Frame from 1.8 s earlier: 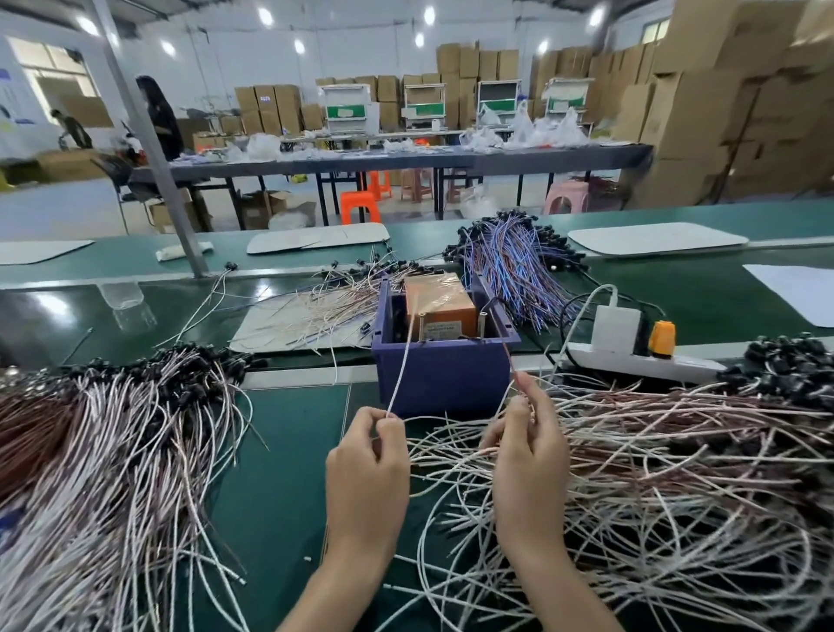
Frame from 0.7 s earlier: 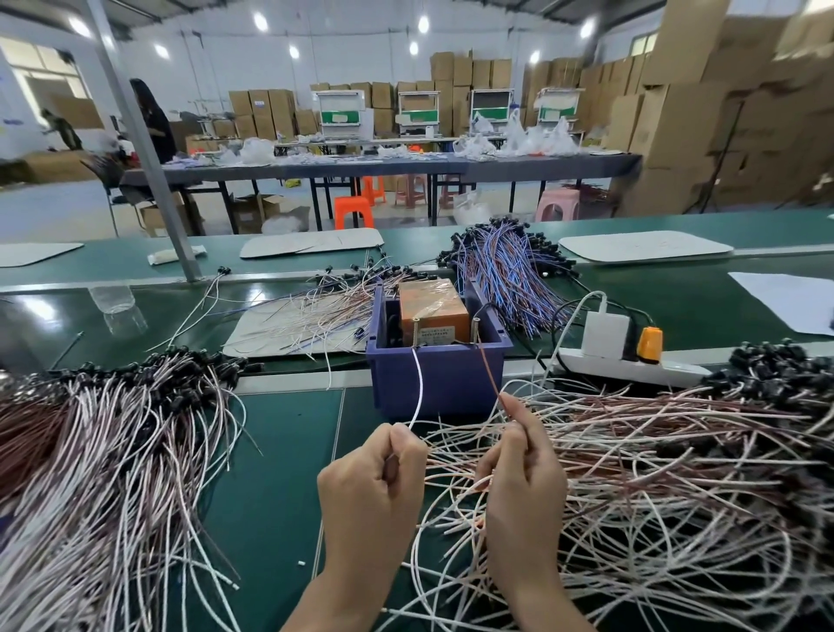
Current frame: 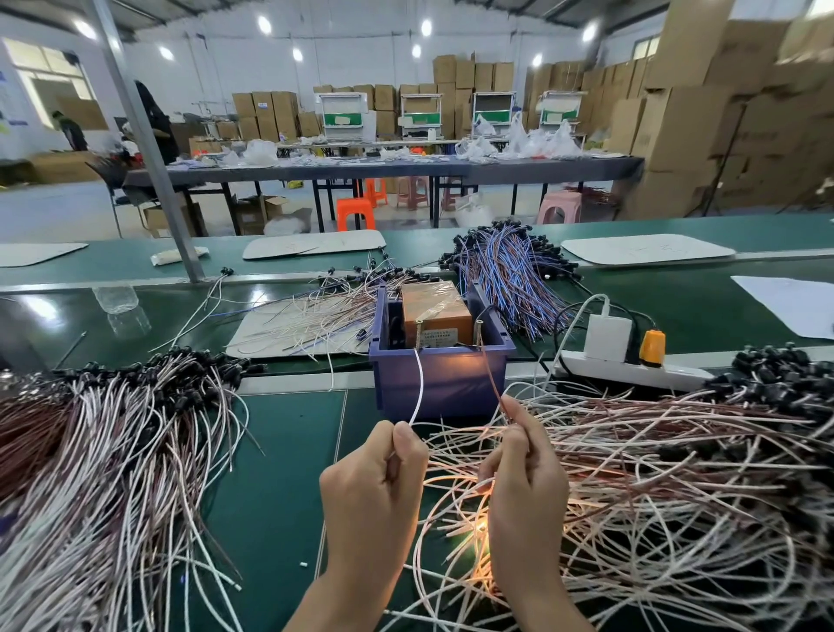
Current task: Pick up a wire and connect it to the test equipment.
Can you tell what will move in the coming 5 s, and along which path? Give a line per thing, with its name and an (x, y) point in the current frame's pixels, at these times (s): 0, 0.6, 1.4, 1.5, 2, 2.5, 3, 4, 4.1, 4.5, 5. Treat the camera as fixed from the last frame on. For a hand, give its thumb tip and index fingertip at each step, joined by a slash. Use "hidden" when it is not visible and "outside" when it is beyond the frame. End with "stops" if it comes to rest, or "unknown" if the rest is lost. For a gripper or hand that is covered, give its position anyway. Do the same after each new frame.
white and brown wire with bulb socket: (421, 392) (419, 392) (652, 353) hidden hidden hidden hidden hidden hidden hidden hidden
white and brown wire with bulb socket: hidden hidden hidden hidden hidden hidden (265, 469) (351, 567) (328, 572) (346, 576) (389, 366)
left hand: (401, 420)/(389, 478) (396, 419)/(389, 478) (350, 404)/(381, 439) (350, 404)/(382, 439) (277, 415)/(276, 452) (206, 454)/(212, 456) (285, 374)/(283, 390) (349, 588)/outside outside (335, 568)/(326, 617) (298, 348)/(333, 342)
right hand: (510, 426)/(500, 395) (512, 423)/(502, 395) (664, 329)/(675, 350) (716, 344)/(714, 356) (471, 439)/(465, 416) (469, 467)/(467, 446) (474, 465)/(472, 422) (346, 578)/(328, 529) (343, 585)/(327, 536) (350, 555)/(345, 548) (442, 385)/(436, 394)

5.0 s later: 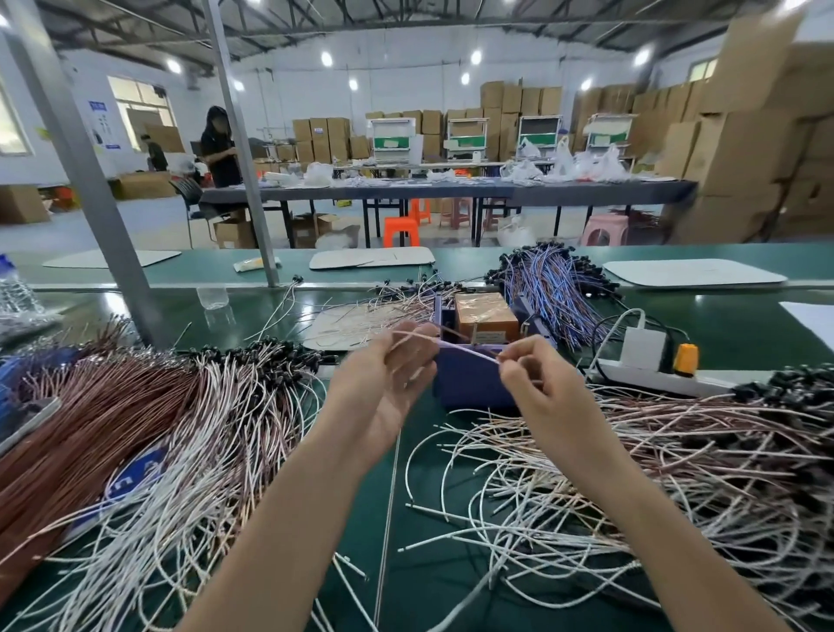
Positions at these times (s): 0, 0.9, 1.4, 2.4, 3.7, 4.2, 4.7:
white and brown wire with bulb socket: (459, 347) (453, 369) (453, 371) (554, 365) hidden hidden hidden
white and brown wire with bulb socket: hidden hidden hidden hidden (396, 437) (537, 449) (484, 431)
left hand: (389, 331)/(415, 328) (438, 392)/(442, 426) (435, 394)/(444, 425) (419, 386)/(438, 414) (451, 337)/(453, 331) (444, 408)/(470, 466) (436, 372)/(427, 332)
right hand: (500, 362)/(495, 368) (559, 413)/(551, 404) (558, 419)/(550, 410) (596, 383)/(580, 376) (423, 408)/(442, 345) (548, 360)/(514, 366) (553, 403)/(535, 396)

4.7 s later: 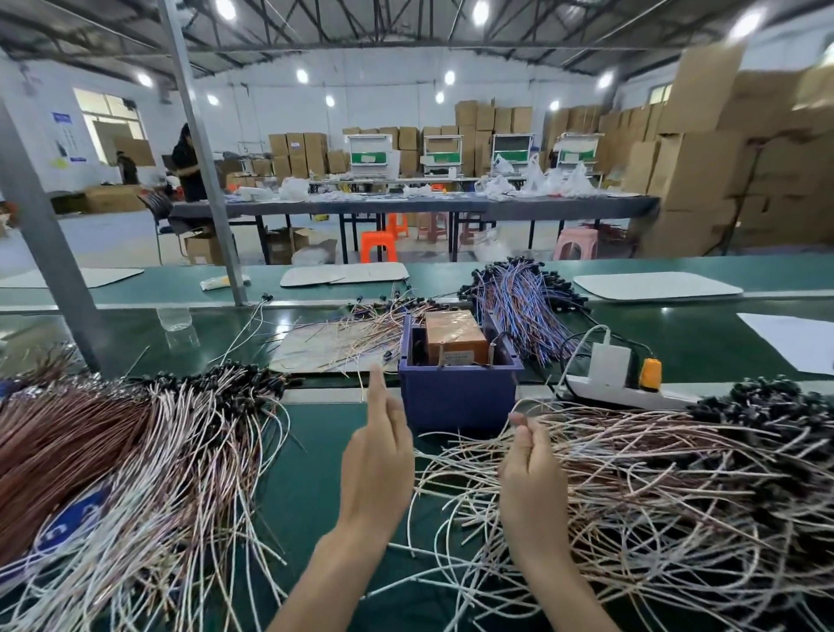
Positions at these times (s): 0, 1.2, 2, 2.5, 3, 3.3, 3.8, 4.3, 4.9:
white and brown wire with bulb socket: (450, 459) (436, 414) (440, 414) (418, 407) (446, 436) (511, 448) hidden hidden hidden
left hand: (399, 399)/(389, 357) (427, 451)/(413, 494) (433, 447)/(419, 492) (416, 439)/(419, 480) (352, 421)/(378, 430) (376, 418)/(407, 452) (275, 414)/(263, 413) (226, 409)/(212, 416) (450, 430)/(453, 430)
right hand: (519, 427)/(502, 419) (511, 441)/(504, 419) (508, 442)/(505, 419) (508, 440)/(500, 417) (532, 409)/(541, 457) (620, 404)/(621, 401) (490, 481)/(483, 453) (498, 487)/(484, 465) (571, 376)/(542, 370)

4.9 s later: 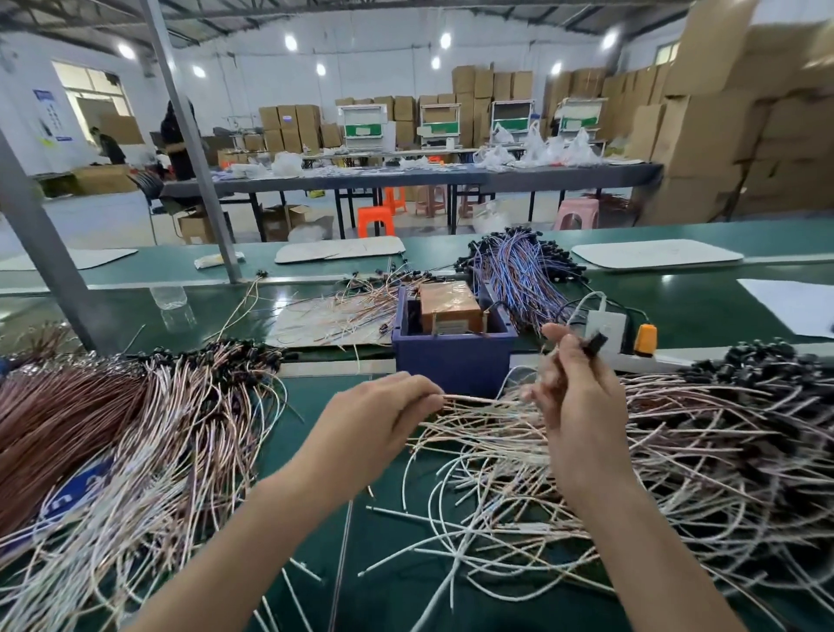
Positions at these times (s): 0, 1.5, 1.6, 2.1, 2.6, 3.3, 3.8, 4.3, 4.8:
white and brown wire with bulb socket: (528, 374) (499, 375) (498, 373) (503, 371) (504, 356) (499, 360) (502, 367) (490, 372) (475, 358)
left hand: (441, 395)/(445, 395) (392, 372)/(404, 421) (388, 369)/(406, 418) (395, 372)/(413, 416) (394, 364)/(417, 406) (430, 375)/(443, 410) (448, 385)/(458, 393) (436, 382)/(447, 377) (435, 379)/(444, 384)
right hand: (561, 339)/(533, 334) (486, 358)/(472, 356) (485, 357)/(471, 354) (488, 355)/(473, 354) (490, 341)/(470, 359) (485, 344)/(464, 351) (478, 345)/(456, 346) (462, 351)/(441, 350) (486, 344)/(467, 348)

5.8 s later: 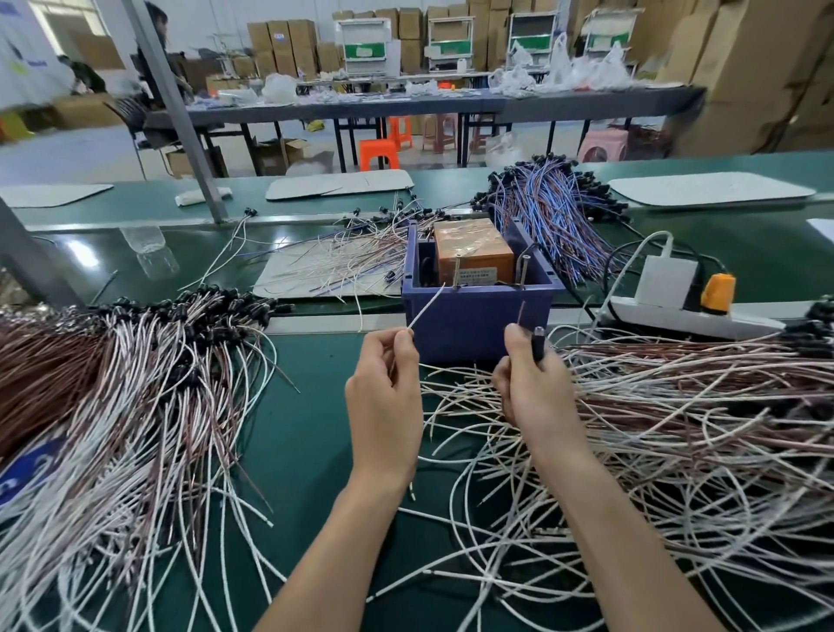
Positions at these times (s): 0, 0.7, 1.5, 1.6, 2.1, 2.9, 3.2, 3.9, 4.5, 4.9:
white and brown wire with bulb socket: (537, 344) (553, 317) (555, 319) (556, 317) (560, 313) (619, 318) (797, 352) hidden hidden hidden
white and brown wire with bulb socket: hidden hidden hidden hidden hidden hidden hidden hidden (324, 351) (536, 404)
left hand: (403, 333)/(418, 344) (421, 332)/(434, 339) (422, 335)/(435, 344) (423, 335)/(436, 344) (426, 337)/(436, 342) (378, 324)/(392, 334) (479, 358)/(486, 373) (254, 393)/(225, 407) (359, 344)/(356, 356) (422, 413)/(418, 395)
right hand: (513, 323)/(501, 357) (526, 298)/(521, 315) (520, 298)/(514, 313) (522, 297)/(516, 310) (523, 290)/(523, 320) (599, 281)/(558, 297) outside (494, 378)/(494, 329) (452, 344)/(443, 320) (584, 327)/(520, 326)

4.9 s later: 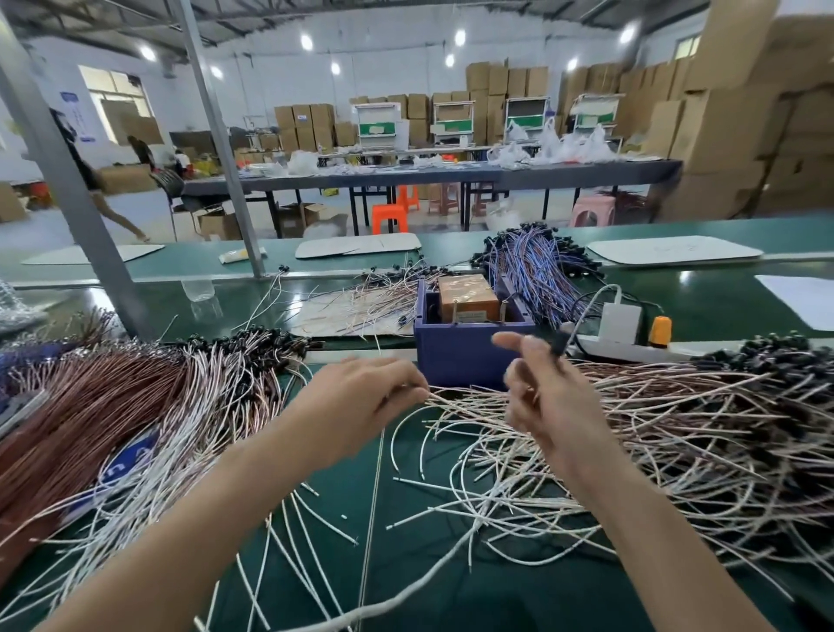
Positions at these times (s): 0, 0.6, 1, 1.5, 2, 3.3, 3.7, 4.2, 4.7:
white and brown wire with bulb socket: (502, 388) (505, 395) (511, 358) (526, 345) (525, 341) hidden hidden hidden hidden
left hand: (429, 392)/(427, 387) (404, 336)/(421, 343) (419, 334)/(434, 346) (441, 366)/(444, 391) (447, 363)/(452, 390) (420, 364)/(440, 400) (314, 377)/(297, 380) (317, 371)/(307, 368) (287, 363)/(291, 376)
right hand: (528, 338)/(492, 340) (475, 383)/(461, 405) (494, 344)/(474, 350) (513, 333)/(506, 348) (508, 330)/(500, 347) (614, 334)/(622, 301) (489, 424)/(492, 392) (495, 428)/(492, 400) (500, 427)/(498, 400)

